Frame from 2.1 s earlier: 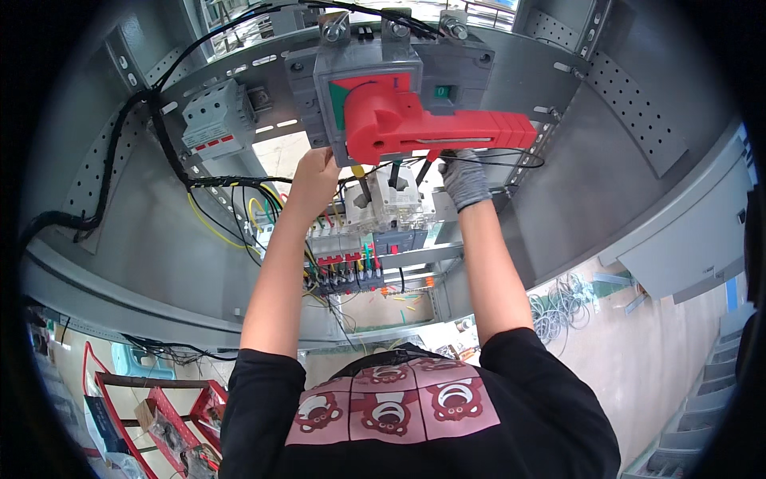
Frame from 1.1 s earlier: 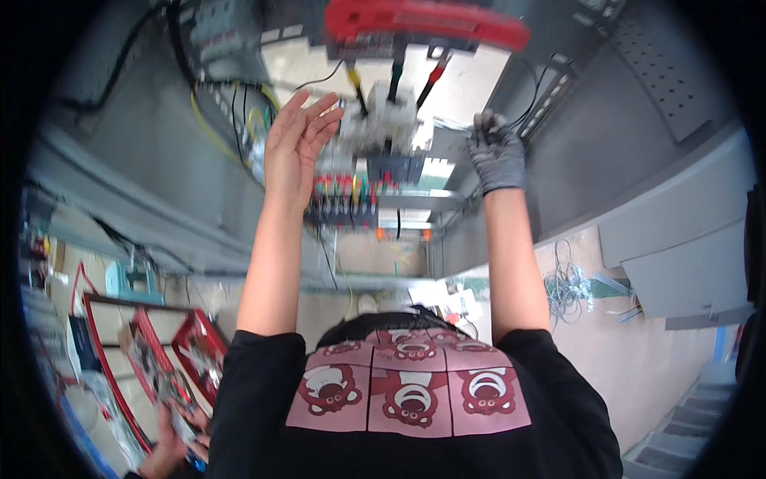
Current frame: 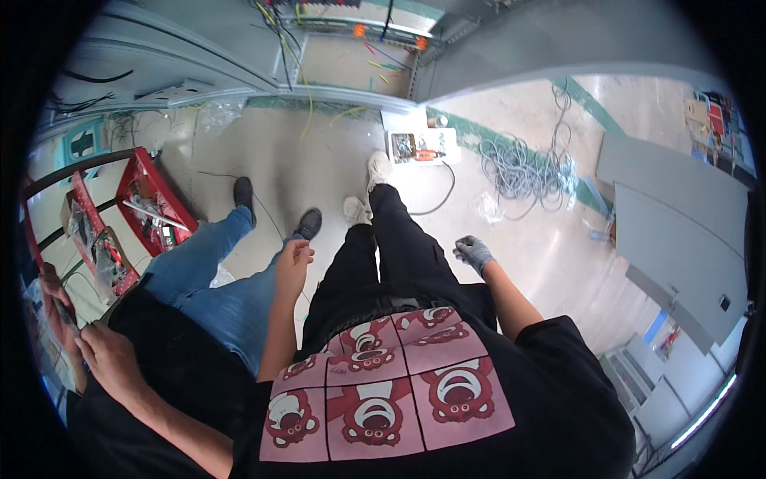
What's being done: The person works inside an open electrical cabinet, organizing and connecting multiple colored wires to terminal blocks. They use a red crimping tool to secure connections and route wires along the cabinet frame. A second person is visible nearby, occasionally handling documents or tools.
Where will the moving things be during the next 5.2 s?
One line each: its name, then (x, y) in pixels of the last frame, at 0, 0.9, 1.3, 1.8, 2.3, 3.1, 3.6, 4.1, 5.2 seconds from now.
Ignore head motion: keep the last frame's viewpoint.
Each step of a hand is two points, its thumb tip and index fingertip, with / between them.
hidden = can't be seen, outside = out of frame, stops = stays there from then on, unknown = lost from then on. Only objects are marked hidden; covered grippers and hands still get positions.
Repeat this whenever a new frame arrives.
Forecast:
black spiral cable wrap strip: (442, 205) (442, 205) (442, 205) (424, 212) (396, 229) (564, 376) (564, 364) (514, 293) hidden
bundle of black and yellow wires: (287, 36) (287, 36) (287, 36) (287, 36) (287, 36) (287, 36) (287, 36) (287, 36) outside
left hand: (308, 249)/(309, 244) (388, 315)/(385, 310) (400, 313)/(388, 300) (394, 305)/(382, 296) (398, 302)/(387, 295) (491, 347)/(489, 343) (385, 402)/(384, 393) (291, 329)/(293, 323) unknown
right hand: (455, 242)/(455, 243) (481, 221)/(480, 218) (468, 212)/(472, 203) (451, 177)/(452, 168) (417, 237)/(414, 245) (509, 334)/(501, 324) (610, 356)/(601, 334) (667, 121)/(627, 63) unknown

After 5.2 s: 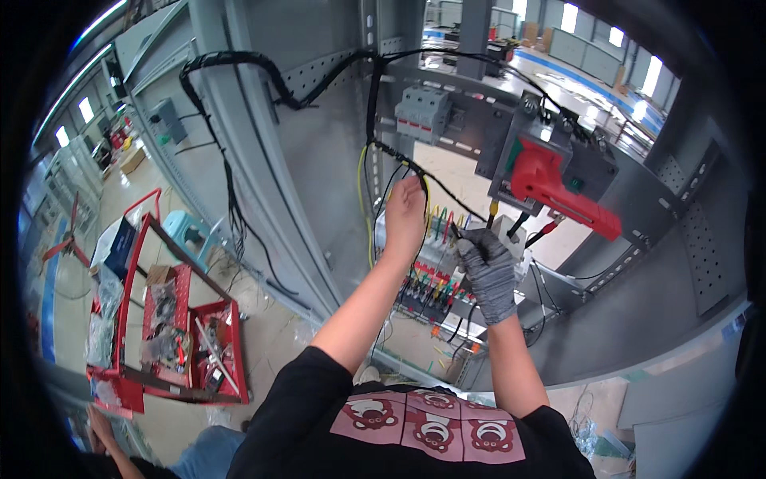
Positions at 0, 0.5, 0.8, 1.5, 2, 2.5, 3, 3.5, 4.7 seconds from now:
black spiral cable wrap strip: (475, 302) (429, 277) (430, 277) (433, 273) (434, 271) (427, 273) (434, 267) (442, 272) (449, 274)
bundle of black and yellow wires: (424, 222) (434, 226) (439, 229) (438, 241) (436, 245) (433, 248) (433, 245) (427, 223) (425, 221)
left hand: (417, 194)/(414, 181) (419, 192)/(421, 186) (426, 189)/(427, 185) (416, 185)/(421, 196) (415, 194)/(417, 191) (414, 199)/(417, 201) (417, 194)/(420, 197) (426, 214)/(432, 216) (416, 218)/(424, 220)
right hand: (458, 243)/(457, 238) (433, 200)/(437, 197) (440, 197)/(447, 194) (439, 199)/(441, 194) (442, 204)/(443, 201) (436, 208)/(436, 206) (437, 211)/(440, 206) (438, 205)/(436, 197) (429, 201)/(425, 189)

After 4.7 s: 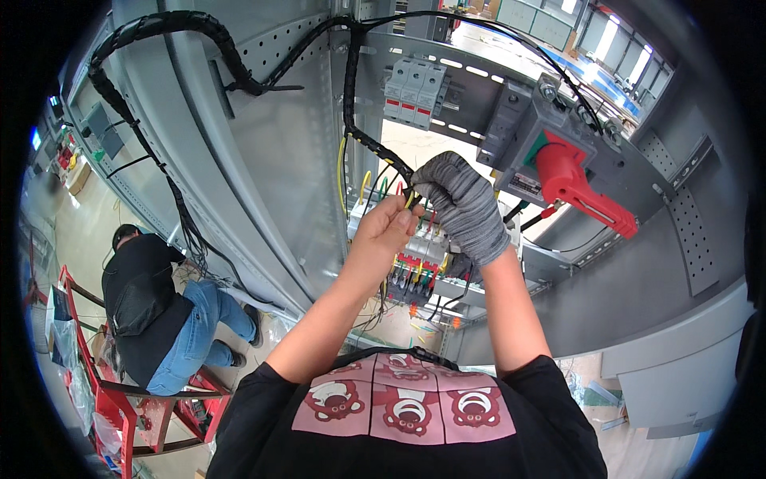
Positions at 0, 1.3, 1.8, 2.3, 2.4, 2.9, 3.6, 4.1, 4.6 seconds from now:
black spiral cable wrap strip: (467, 283) (436, 297) (406, 194) (412, 190) (409, 192) (414, 193) (424, 280) (428, 280) (396, 201)
bundle of black and yellow wires: (407, 208) (418, 230) (420, 234) (419, 229) (418, 229) (412, 232) (408, 209) (400, 230) (391, 236)
left hand: (410, 213)/(417, 213) (406, 216)/(408, 206) (411, 198)/(410, 193) (405, 200)/(403, 192) (404, 199)/(402, 192) (402, 207)/(401, 206) (406, 212)/(398, 209) (405, 226)/(403, 211) (390, 215)/(391, 183)
right hand: (425, 193)/(420, 180) (430, 186)/(434, 192) (432, 190)/(439, 197) (429, 194)/(436, 198) (430, 194)/(436, 197) (424, 188)/(428, 186) (414, 193)/(410, 201) (408, 205)/(404, 204) (403, 205)/(397, 199)

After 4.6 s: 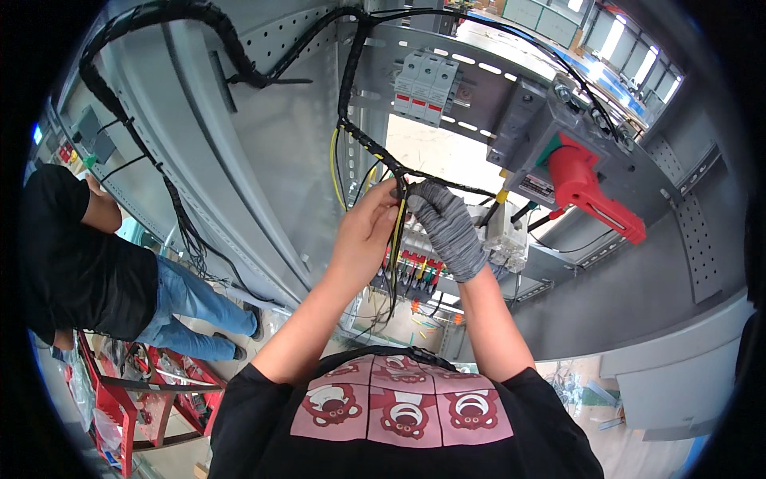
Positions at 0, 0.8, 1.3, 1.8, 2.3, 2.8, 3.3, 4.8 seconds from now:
black spiral cable wrap strip: (403, 198) (411, 224) (403, 292) (434, 284) (424, 286) (441, 283) (463, 310) (389, 282)
bundle of black and yellow wires: (397, 234) (405, 208) (399, 254) (397, 249) (401, 251) (393, 258) (408, 262) (376, 254)
left hand: (397, 212)/(398, 180) (401, 229)/(390, 229) (347, 377)/(343, 379) (378, 294)/(362, 263) (410, 220)/(421, 204) (435, 334)/(430, 323) (423, 227)/(435, 211) (400, 324)/(393, 316)
right hand: (410, 202)/(404, 195) (404, 200)/(407, 204) (411, 201)/(411, 205) (410, 208)/(403, 203) (406, 225)/(399, 211) (405, 221)/(403, 226) (434, 228)/(426, 219) (382, 235)/(385, 236)

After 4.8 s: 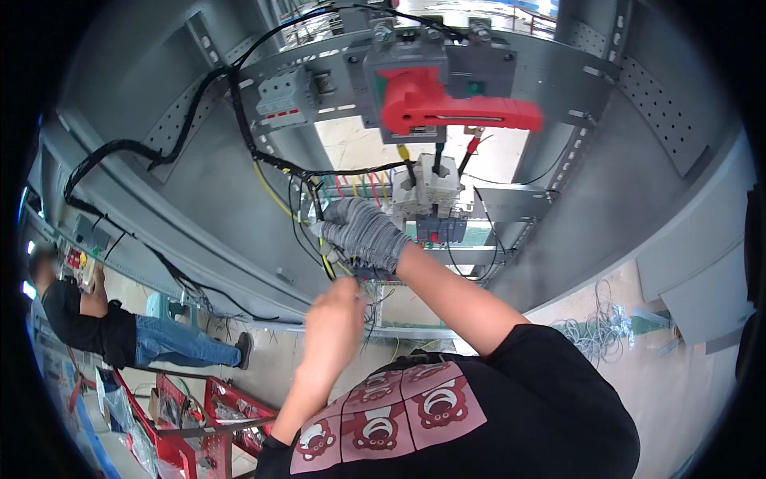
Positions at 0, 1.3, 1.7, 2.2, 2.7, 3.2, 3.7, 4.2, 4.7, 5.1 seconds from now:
black spiral cable wrap strip: (340, 266) (356, 217) (350, 247) (394, 295) (360, 242) (399, 272) (370, 228) (354, 235) (400, 305) (383, 240)
bundle of black and yellow wires: (323, 245) (347, 225) (344, 245) (354, 250) (347, 251) (354, 248) (355, 237) (353, 226) (363, 251) (370, 252)
left hand: (364, 302)/(352, 296) (339, 223)/(340, 207) (338, 226)/(333, 221) (328, 241)/(325, 221) (341, 227)/(351, 209) (411, 322)/(393, 312) (351, 238)/(358, 222) (355, 245)/(338, 250) (355, 249)/(355, 232) (363, 238)/(378, 225)
right hand: (319, 228)/(329, 228) (360, 219)/(355, 210) (348, 215)/(345, 215) (355, 224)/(351, 213) (359, 234)/(352, 224) (346, 228)/(349, 226) (379, 238)/(376, 225) (352, 224)/(358, 239) (368, 239)/(364, 227) (376, 237)/(372, 235)

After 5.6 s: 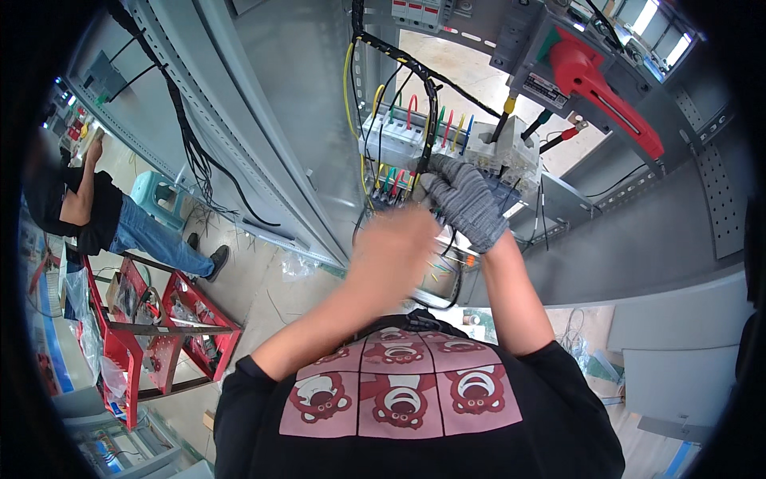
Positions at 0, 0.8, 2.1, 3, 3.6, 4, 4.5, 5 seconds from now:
black spiral cable wrap strip: (457, 266) (418, 177) (414, 193) (423, 200) (419, 207) (440, 244) (445, 267) (444, 241)
bundle of black and yellow wires: (419, 174) (417, 175) (419, 192) (412, 214) (415, 203) (409, 199) (403, 208) (425, 203)
left hand: (428, 230)/(420, 222) (415, 187)/(397, 182) (413, 201)/(405, 187) (411, 213)/(409, 213) (408, 218)/(409, 207) (409, 220)/(400, 209) (398, 206)/(406, 203) (418, 205)/(429, 185)
right hand: (422, 174)/(417, 168) (420, 171)/(417, 180) (421, 185)/(426, 177) (415, 202)/(412, 199) (410, 214)/(410, 208) (417, 202)/(419, 193) (426, 203)/(420, 196) (433, 197)/(418, 192)

